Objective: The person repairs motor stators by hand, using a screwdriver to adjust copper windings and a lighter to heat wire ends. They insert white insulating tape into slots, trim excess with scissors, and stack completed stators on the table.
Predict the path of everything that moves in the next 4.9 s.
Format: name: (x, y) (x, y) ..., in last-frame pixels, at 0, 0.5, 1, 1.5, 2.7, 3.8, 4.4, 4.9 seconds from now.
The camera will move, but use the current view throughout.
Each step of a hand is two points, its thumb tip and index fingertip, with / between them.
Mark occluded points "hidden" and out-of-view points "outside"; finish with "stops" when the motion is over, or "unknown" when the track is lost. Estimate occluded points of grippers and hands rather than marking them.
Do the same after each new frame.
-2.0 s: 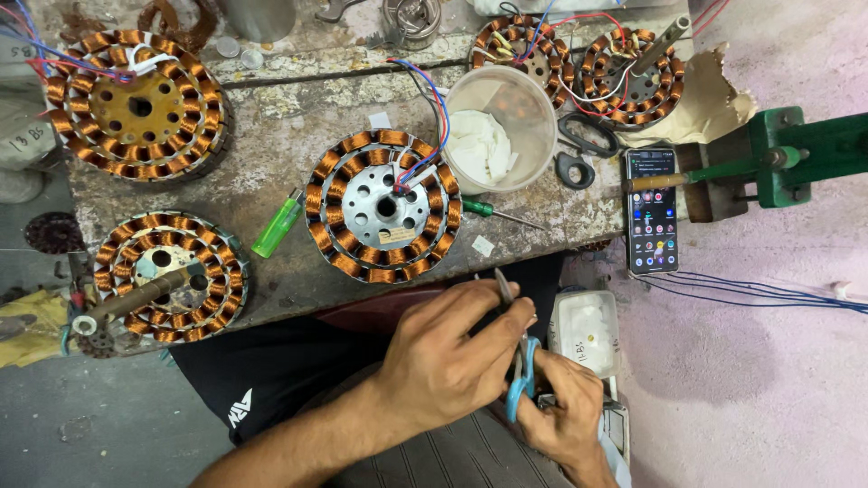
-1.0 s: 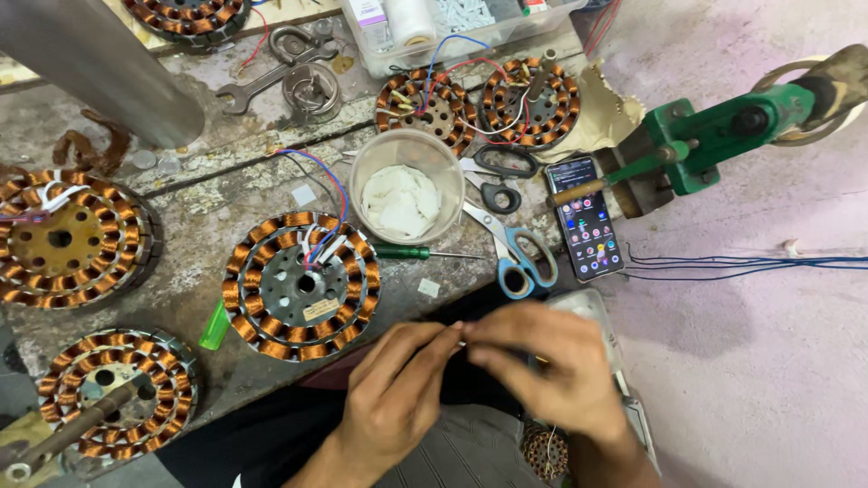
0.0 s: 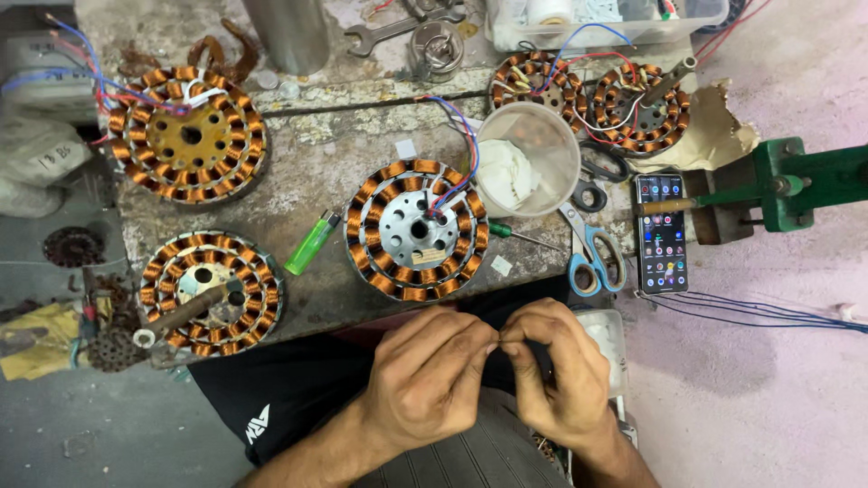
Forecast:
copper-wound stator with label and sleeved leads: (418, 229) (418, 229) (397, 224) (396, 223) (394, 226) (393, 229) (403, 231) (410, 230)
small white insulating strip: (499, 342) (495, 277) (467, 233) (463, 235) (452, 246) (448, 249) (452, 250) (455, 252)
left hand: (482, 339)/(485, 330) (466, 307)/(439, 266) (437, 256)/(429, 246) (436, 254)/(427, 243) (430, 268)/(414, 250) (432, 265)/(414, 243) (440, 264)/(430, 253) (446, 263)/(442, 250)
right hand: (506, 334)/(515, 327) (505, 275)/(511, 264) (479, 235)/(480, 219) (478, 237)/(478, 222) (466, 244)/(463, 227) (460, 251)/(460, 237) (470, 250)/(467, 238) (471, 257)/(468, 241)

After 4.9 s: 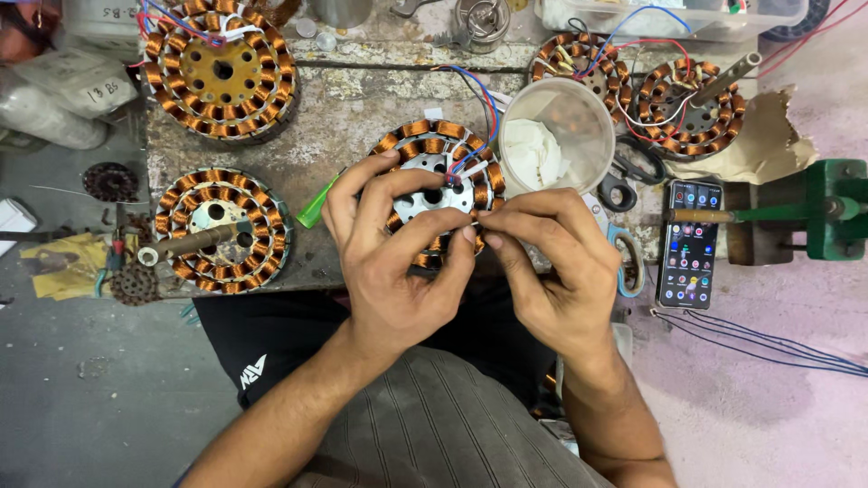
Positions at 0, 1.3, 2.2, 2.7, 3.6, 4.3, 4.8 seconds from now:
copper-wound stator with label and sleeved leads: (433, 194) (433, 187) (440, 191) (441, 192) (434, 187) (360, 146) (207, 29)
green-handled screwdriver: hidden (540, 216) (594, 247) (587, 251) (658, 281) (556, 205) (519, 187)
left hand: (465, 233)/(463, 219) (460, 229)/(453, 225) (476, 255)/(466, 228) (475, 256)/(465, 229) (497, 262)/(468, 222) (441, 249)/outside (274, 109)/outside
right hand: (492, 232)/(491, 213) (568, 228)/(562, 207) (551, 239)/(595, 234) (540, 242)/(582, 237) (574, 250)/(617, 253) (543, 224)/(557, 195) (538, 223)/(529, 184)

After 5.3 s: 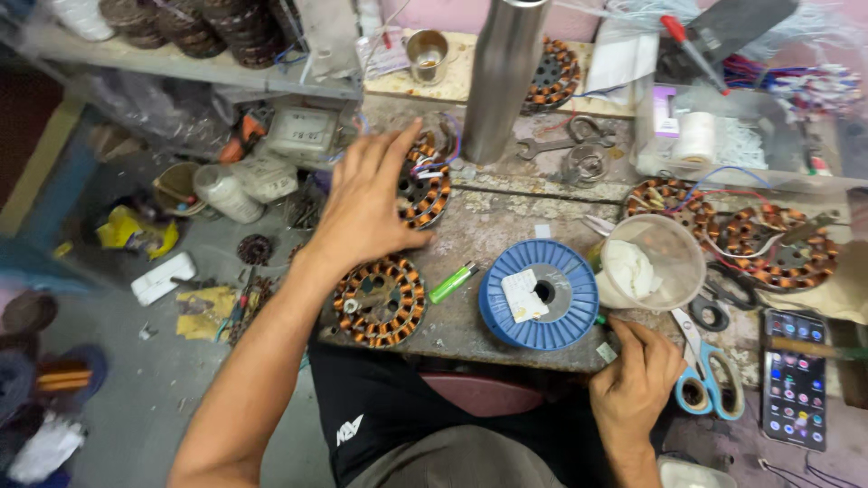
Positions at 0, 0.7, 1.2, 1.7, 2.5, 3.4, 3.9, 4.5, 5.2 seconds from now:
blue-handled scissors: (701, 365) (701, 365) (701, 365) (701, 365) (701, 365) (706, 370) (713, 359) (715, 376) (705, 360)
copper-wound stator with grey core: (547, 73) (547, 73) (571, 67) (591, 33) (547, 296) (554, 295) (557, 297) (554, 303) (543, 301)
left hand: (429, 241)/(413, 118) (405, 327)/(349, 267) (359, 338)/(297, 306) unknown
right hand: (622, 355)/(615, 321) (644, 240)/(673, 203) (542, 114)/(546, 47) (564, 93)/outside (493, 332)/(609, 256) (690, 401)/(713, 390) (664, 379)/(685, 364) (705, 418)/(728, 404) (601, 350)/(615, 329)

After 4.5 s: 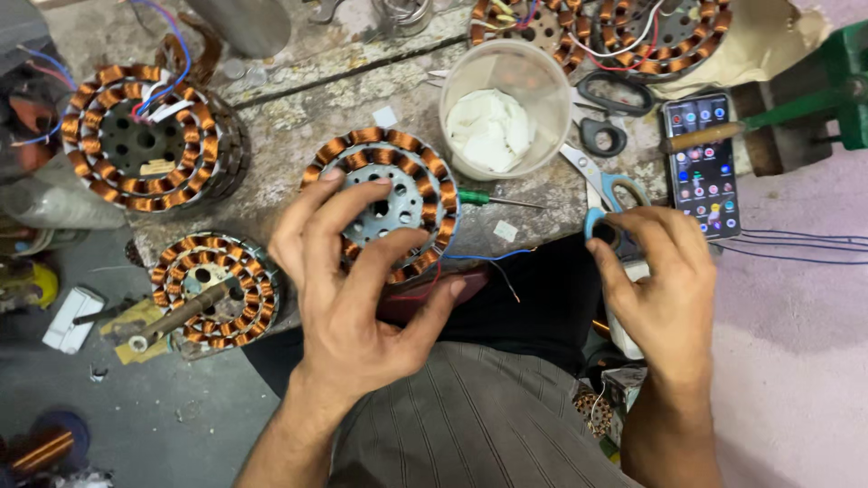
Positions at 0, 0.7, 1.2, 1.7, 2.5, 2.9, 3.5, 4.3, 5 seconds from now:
blue-handled scissors: (602, 192) (588, 179) (588, 179) (588, 179) (588, 179) (588, 179) (588, 179) (626, 371) (534, 349)
copper-wound stator with grey core: (378, 205) (361, 204) (358, 202) (365, 200) (376, 205) (384, 204) stops
small white insulating strip: hidden hidden hidden hidden hidden hidden (590, 330) (493, 349) (515, 338)
left hand: (454, 282)/(419, 246) (439, 295)/(416, 243) (434, 286)/(392, 234) (435, 280)/(400, 234) (448, 280)/(407, 233) (538, 408)/(523, 392) (557, 349)/(570, 323) (472, 351)/(461, 342) (481, 353)/(483, 343)
right hand: (599, 242)/(618, 221) (449, 242)/(448, 216) (430, 245)/(421, 228) (437, 233)/(438, 229) (569, 175)/(578, 158) (583, 166)/(597, 160) (626, 289)/(632, 275) (600, 435)/(599, 344) (507, 419)/(524, 342)

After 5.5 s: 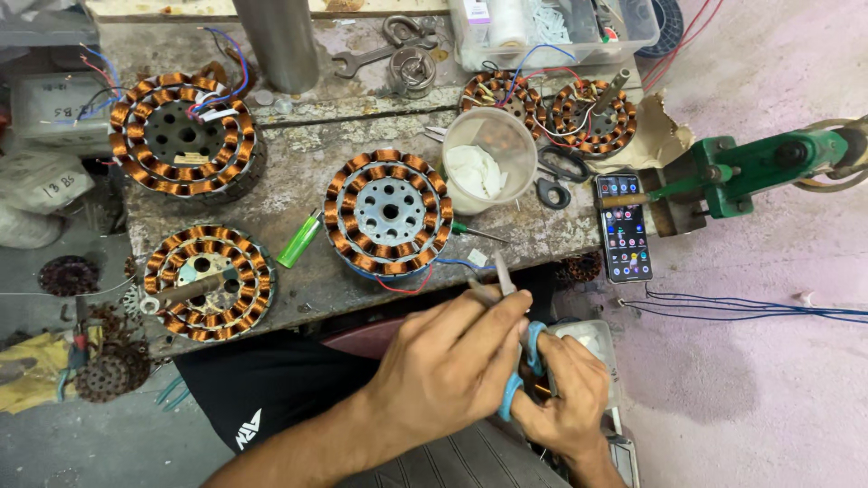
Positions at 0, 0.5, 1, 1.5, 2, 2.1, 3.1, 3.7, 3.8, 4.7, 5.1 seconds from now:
blue-handled scissors: (519, 332) (555, 329) (572, 230) stops
small white insulating strip: hidden hidden hidden (532, 327) (473, 333) (466, 330) (458, 254) (455, 251) stops
left hand: (518, 335)/(523, 299) (570, 315)/(580, 291) (549, 257)/(551, 245) (508, 349)/(526, 306) (442, 352)/(448, 321) (436, 346)/(438, 318) (435, 252)/(430, 248) (434, 252)/(429, 246) (435, 252)/(428, 245) (427, 256)/(420, 241) (429, 259)/(420, 239)
right hand: (512, 375)/(535, 334) (547, 356)/(566, 327) (584, 276)/(597, 258) (535, 337)/(549, 319) (487, 333)/(494, 320) (479, 333)/(485, 317) (466, 250)/(470, 247) stops

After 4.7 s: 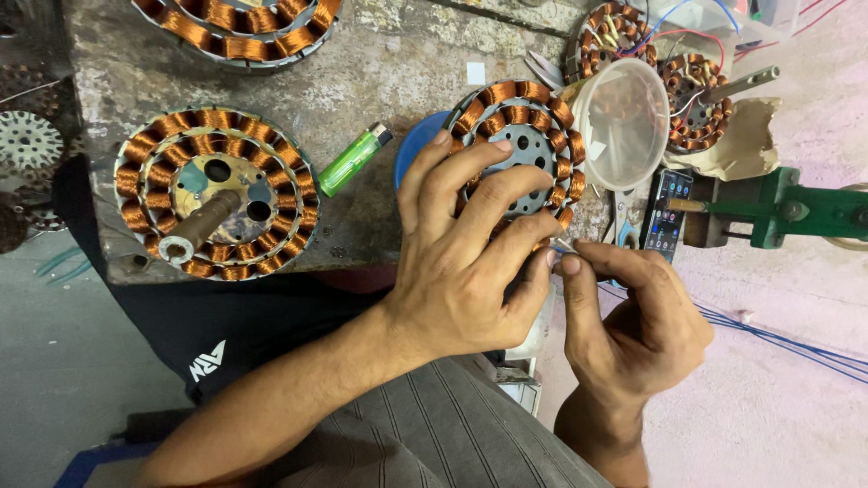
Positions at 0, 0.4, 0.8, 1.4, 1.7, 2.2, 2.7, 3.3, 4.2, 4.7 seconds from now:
copper-wound stator with grey core: (513, 163) (514, 164) (519, 170) (517, 169) (521, 169) (521, 169) (529, 172) (543, 179) (540, 184) (549, 183)
left hand: (549, 250)/(548, 229) (548, 254)/(549, 226) (539, 257)/(547, 232) (535, 263)/(543, 218) (541, 271)/(550, 223) (541, 263)/(552, 230) (552, 258)/(564, 231) (565, 253)/(572, 244) (569, 252)/(566, 242) (577, 250)/(572, 243)
right hand: (574, 247)/(593, 244) (571, 246)/(590, 246) (572, 241)/(596, 239) (567, 245)/(587, 240) (568, 243)/(588, 237) (562, 245)/(588, 237) (570, 253)/(602, 239) (576, 264)/(598, 258) (566, 264)/(587, 255) (572, 267)/(590, 253)

